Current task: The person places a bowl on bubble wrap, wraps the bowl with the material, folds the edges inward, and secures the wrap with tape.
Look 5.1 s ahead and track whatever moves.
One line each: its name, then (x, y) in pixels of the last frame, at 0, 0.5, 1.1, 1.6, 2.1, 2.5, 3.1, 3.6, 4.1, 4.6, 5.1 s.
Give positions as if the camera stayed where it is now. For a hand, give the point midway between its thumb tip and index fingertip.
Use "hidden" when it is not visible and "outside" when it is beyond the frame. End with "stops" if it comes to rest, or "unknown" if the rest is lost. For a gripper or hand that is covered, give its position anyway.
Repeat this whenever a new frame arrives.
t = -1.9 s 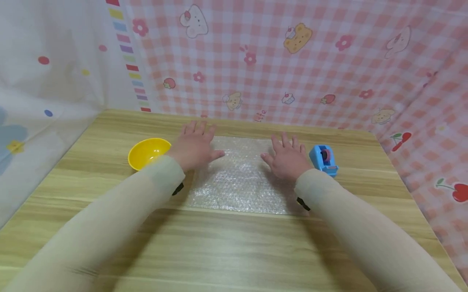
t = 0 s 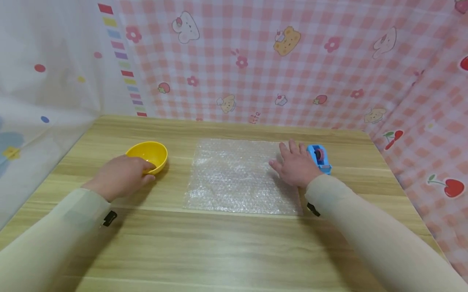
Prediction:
yellow plastic bowl: (148, 157) (147, 157) (151, 153) (165, 149) (185, 147) (201, 148) (221, 151) (237, 156) (243, 160) stops
left hand: (157, 174) (154, 179) (158, 173) (169, 169) (187, 168) (202, 169) (219, 173) (233, 177) (238, 180) stops

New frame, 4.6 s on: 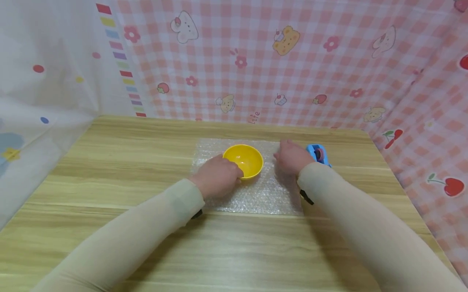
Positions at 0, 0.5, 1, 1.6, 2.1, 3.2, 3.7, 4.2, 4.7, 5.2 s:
clear bubble wrap sheet: (246, 184) (246, 184) (242, 183) (239, 182) (239, 182) (237, 183) (235, 183) stops
left hand: (239, 181) (238, 181) (237, 181) (237, 181) (237, 181) (238, 181) (239, 180) (239, 178) (221, 151) (198, 148)
right hand: (275, 149) (275, 154) (274, 153) (278, 137) (267, 141) (239, 155) (236, 159) (235, 157) unknown

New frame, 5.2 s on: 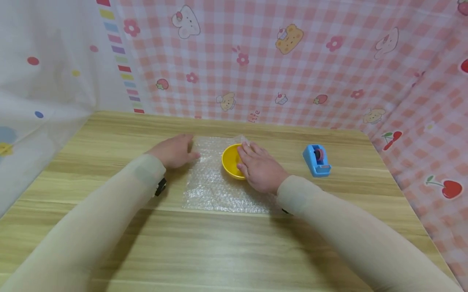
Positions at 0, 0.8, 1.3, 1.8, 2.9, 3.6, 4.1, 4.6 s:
left hand: (197, 147) (197, 148) (199, 150) (202, 148) (213, 138) (212, 147) (220, 138) (225, 139)

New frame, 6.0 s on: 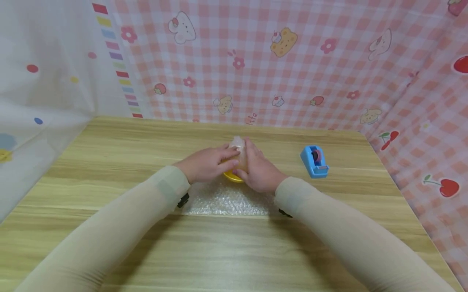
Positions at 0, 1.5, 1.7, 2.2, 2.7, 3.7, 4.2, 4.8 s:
left hand: (238, 156) (247, 163) stops
right hand: (238, 153) (245, 150) (246, 149) (249, 153) (265, 159) (271, 185) (276, 196) (286, 208)

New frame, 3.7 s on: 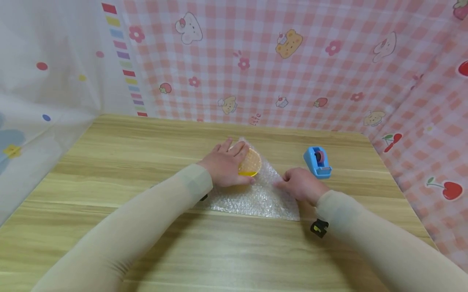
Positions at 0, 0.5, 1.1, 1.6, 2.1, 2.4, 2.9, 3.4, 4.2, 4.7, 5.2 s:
clear bubble wrap sheet: hidden (247, 188) (247, 188) (247, 188) (247, 188) (247, 188) (245, 188) (244, 188) (239, 188) (235, 188) (234, 187)
right hand: (274, 185) (279, 196) (289, 207) (292, 210) (292, 196) (287, 186) (279, 182) (270, 174) (251, 160) (242, 151) (239, 148)

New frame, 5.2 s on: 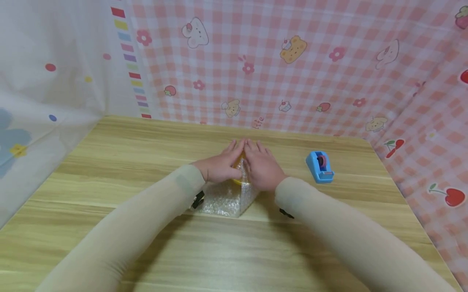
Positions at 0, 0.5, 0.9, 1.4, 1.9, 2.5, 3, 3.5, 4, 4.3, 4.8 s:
left hand: (243, 155) (241, 155) (232, 164) (225, 167) (221, 170) (218, 170) (213, 174) (207, 176) (201, 181) (198, 185) (195, 186)

